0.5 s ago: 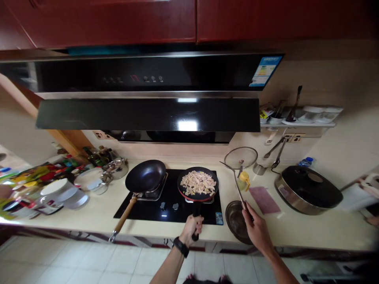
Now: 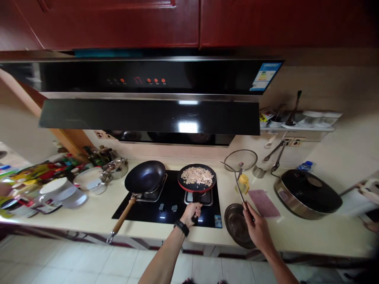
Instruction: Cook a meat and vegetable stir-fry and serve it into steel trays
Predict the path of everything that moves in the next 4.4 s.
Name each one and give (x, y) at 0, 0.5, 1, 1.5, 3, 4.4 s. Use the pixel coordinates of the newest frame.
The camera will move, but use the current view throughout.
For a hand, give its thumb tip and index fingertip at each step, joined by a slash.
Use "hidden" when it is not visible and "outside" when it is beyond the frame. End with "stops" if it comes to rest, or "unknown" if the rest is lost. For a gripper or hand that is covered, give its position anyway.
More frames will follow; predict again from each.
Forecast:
red and black frying pan: (197, 178) (196, 190) (197, 182) (197, 186) (196, 188) (197, 190)
metal spatula: (237, 184) (237, 188) (238, 185) (238, 187) (203, 190) (214, 196)
sliced meat strips: (197, 176) (197, 189) (197, 180) (198, 184) (196, 189) (197, 190)
left hand: (203, 211)/(195, 214) (203, 222)/(197, 223) (203, 209)/(195, 211) (204, 217)/(197, 217) (200, 227)/(196, 227) (177, 206)/(173, 213)
right hand: (247, 215)/(244, 206) (243, 213)/(241, 207) (244, 211)/(242, 204) (243, 210)/(241, 204) (212, 208)/(211, 200) (218, 210)/(218, 206)

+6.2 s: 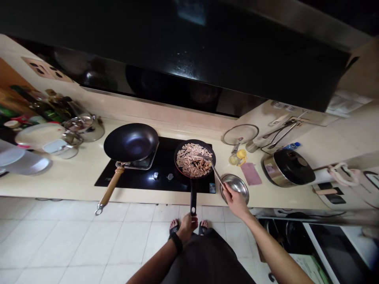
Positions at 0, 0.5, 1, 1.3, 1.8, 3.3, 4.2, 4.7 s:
red and black frying pan: (194, 159) (194, 159) (194, 159) (194, 159) (196, 156) (241, 182) (232, 180) (232, 174)
metal spatula: (215, 171) (226, 168) (237, 165) (233, 164) (240, 157) (257, 175) (260, 178) (263, 176)
steel bowl: (236, 189) (232, 191) (232, 177) stops
sliced meat strips: (194, 160) (194, 160) (194, 160) (194, 160) (196, 156) (240, 182) (234, 184) (235, 179)
left hand: (196, 208)/(196, 214) (230, 197)/(229, 199) (228, 190)/(228, 192) (190, 203)/(195, 203) (209, 193)/(202, 192) (289, 235)/(278, 236) (276, 236)/(266, 237) (271, 224)/(264, 227)

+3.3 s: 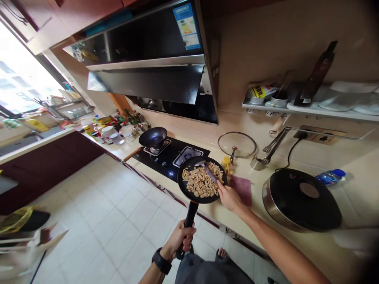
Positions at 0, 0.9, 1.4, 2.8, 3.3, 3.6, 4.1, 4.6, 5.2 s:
red and black frying pan: (202, 180) (195, 175) (199, 172) (198, 171) (197, 171) (198, 171) (199, 169) (201, 169) (202, 166)
metal spatula: (211, 174) (225, 184) (230, 184) (210, 186) (219, 177) (224, 172) (229, 178) (233, 183) (233, 185)
left hand: (197, 229)/(191, 228) (187, 223)/(181, 222) (194, 217)/(189, 217) (190, 214)/(185, 212) (190, 213)/(184, 212) (191, 213)/(185, 211) (193, 211)/(187, 210) (195, 211)/(189, 209) (196, 208)/(190, 206)
right hand: (220, 190)/(217, 181) (236, 199)/(233, 193) (241, 196)/(236, 192) (229, 200)/(223, 193) unknown

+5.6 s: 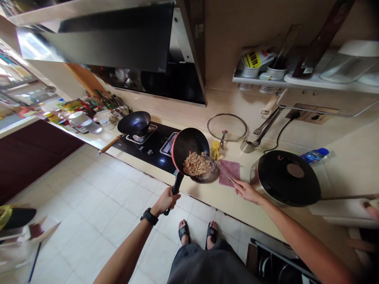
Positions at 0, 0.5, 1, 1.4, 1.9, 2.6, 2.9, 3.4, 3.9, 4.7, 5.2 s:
metal spatula: (222, 170) (222, 171) (223, 170) (220, 163) (219, 171) (220, 162) (219, 169) (221, 172) (220, 169) (219, 173) (212, 171)
sliced meat strips: (196, 164) (196, 165) (196, 165) (197, 165) (197, 165) (199, 166) (199, 167) (199, 168) (201, 169) (203, 172) (203, 172)
left hand: (182, 196)/(177, 193) (183, 194)/(177, 191) (180, 194)/(176, 192) (180, 195)/(175, 192) (182, 193)/(176, 190) (179, 194)/(174, 192) (180, 194)/(176, 191) (183, 191)/(178, 188) (180, 192)/(177, 189) (178, 194)/(175, 192) (172, 196)/(170, 196)
right hand: (233, 185)/(229, 180) (234, 186)/(229, 182) (236, 184)/(232, 179) (229, 177)/(226, 173) (230, 184)/(226, 181) (230, 177)/(227, 172) (229, 182)/(225, 178) (230, 186)/(226, 182) (233, 185)/(229, 179) (229, 186)/(225, 179) (229, 188)/(224, 180)

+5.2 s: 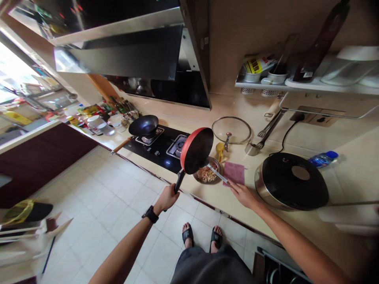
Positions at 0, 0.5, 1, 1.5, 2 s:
red and black frying pan: (197, 150) (198, 151) (198, 153) (197, 153) (178, 153)
metal spatula: (216, 172) (218, 170) (222, 169) (225, 174) (225, 179)
left hand: (177, 193)/(175, 193) (177, 194)/(175, 194) (174, 196)/(172, 195) (172, 196)/(170, 196) (174, 199)/(168, 198)
right hand: (233, 189)/(228, 181) (233, 185)/(229, 178) (233, 180)/(229, 173) (239, 188)/(234, 180) (241, 192)/(236, 185)

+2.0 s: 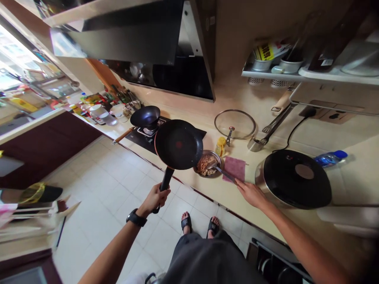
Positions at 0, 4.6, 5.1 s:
red and black frying pan: (178, 144) outside (1, 121)
left hand: (172, 190)/(167, 189) (5, 121)/(3, 123) (9, 122)/(6, 124)
right hand: (240, 187)/(235, 180) (17, 110)/(15, 109) (15, 111)/(14, 111)

